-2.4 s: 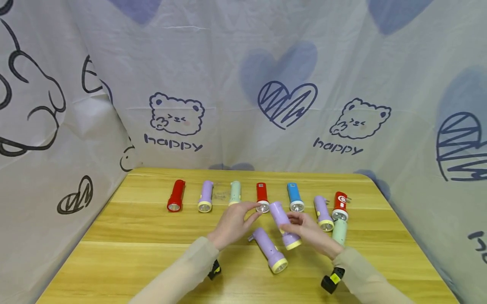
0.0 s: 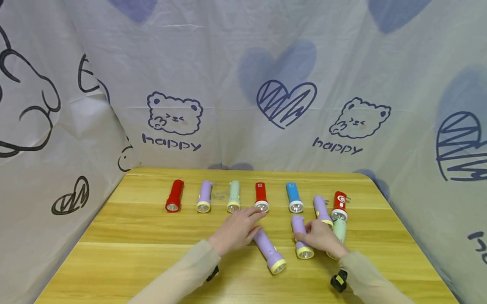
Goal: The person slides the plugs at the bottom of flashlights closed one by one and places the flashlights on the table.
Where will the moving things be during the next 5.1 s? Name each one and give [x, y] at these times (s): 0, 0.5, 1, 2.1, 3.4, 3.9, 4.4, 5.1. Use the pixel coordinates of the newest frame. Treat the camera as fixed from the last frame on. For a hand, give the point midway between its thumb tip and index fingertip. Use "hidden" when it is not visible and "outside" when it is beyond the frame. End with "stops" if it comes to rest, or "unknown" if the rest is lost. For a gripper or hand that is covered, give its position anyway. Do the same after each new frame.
purple flashlight with yellow rim: [269, 251] [269, 251] [269, 251] [269, 251] [268, 251] [268, 251] [266, 243] [266, 228]
left hand: [262, 216] [260, 216] [254, 216] [251, 212] [245, 211] [245, 212] [241, 206] [239, 201]
right hand: [294, 232] [297, 230] [296, 228] [272, 230] [261, 246] [263, 247] [259, 236] [259, 220]

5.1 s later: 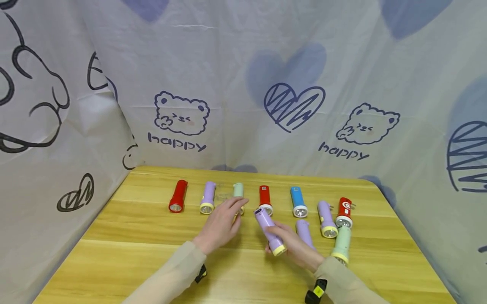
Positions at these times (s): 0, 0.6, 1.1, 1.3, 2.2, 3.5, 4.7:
left hand: [243, 204] [247, 202] [251, 203] [254, 206] [251, 203] [256, 209] [253, 204]

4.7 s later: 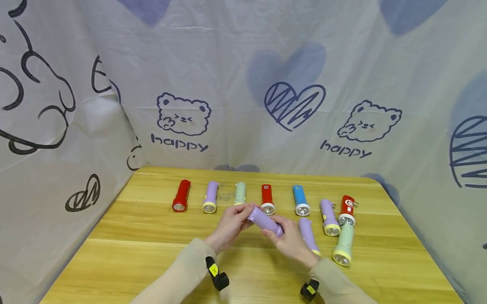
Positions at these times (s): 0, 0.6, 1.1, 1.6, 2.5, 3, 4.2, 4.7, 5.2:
purple flashlight with yellow rim: [269, 225] [269, 226] [268, 225] [266, 226] [260, 233] [258, 236] [267, 233] [268, 237] [268, 238]
left hand: [255, 203] [253, 206] [253, 206] [252, 205] [251, 205] [251, 204] [250, 220] [250, 230] [250, 236]
right hand: [260, 222] [259, 223] [258, 222] [257, 222] [255, 233] [254, 235] [263, 230] [265, 235] [265, 234]

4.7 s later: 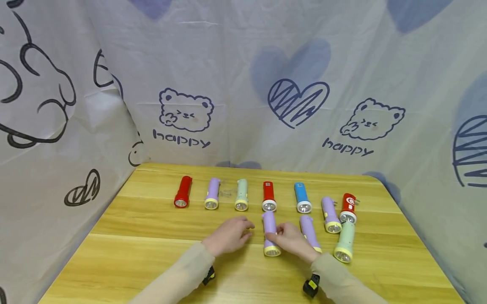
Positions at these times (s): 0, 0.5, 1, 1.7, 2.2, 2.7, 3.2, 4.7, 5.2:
mint green flashlight with yellow rim: [345, 241] [345, 241] [345, 241] [345, 241] [345, 241] [345, 241] [345, 241] [338, 232] [334, 217]
left hand: [251, 227] [252, 233] [252, 235] [250, 235] [251, 235] [268, 221] [284, 222] stops
right hand: [267, 232] [267, 232] [268, 234] [269, 233] [280, 229] [315, 219] [332, 222] [320, 219] [319, 209]

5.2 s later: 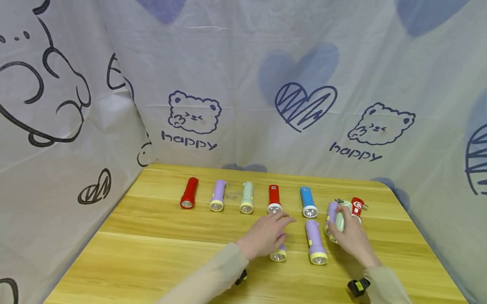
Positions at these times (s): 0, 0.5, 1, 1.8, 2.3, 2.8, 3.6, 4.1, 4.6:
mint green flashlight with yellow rim: [341, 221] [335, 208] [319, 198] [290, 206] [284, 210] [284, 211] [283, 213] stops
left hand: [287, 223] [282, 216] [275, 204] [266, 187] [267, 190] [269, 193] [267, 197] stops
right hand: [325, 213] [328, 195] [313, 189] [283, 201] [275, 206] [276, 209] [275, 211] stops

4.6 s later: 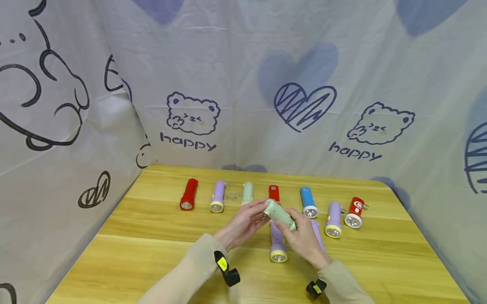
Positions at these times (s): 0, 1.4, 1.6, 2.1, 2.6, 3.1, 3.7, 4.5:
mint green flashlight with yellow rim: [283, 218] [280, 223] [280, 224] [279, 226] [274, 231] [272, 230] [267, 230] [259, 229]
left hand: [268, 199] [265, 204] [265, 204] [266, 205] [263, 207] [261, 204] [259, 201] [250, 195]
right hand: [274, 215] [272, 219] [272, 221] [270, 222] [267, 227] [266, 225] [264, 225] [255, 225]

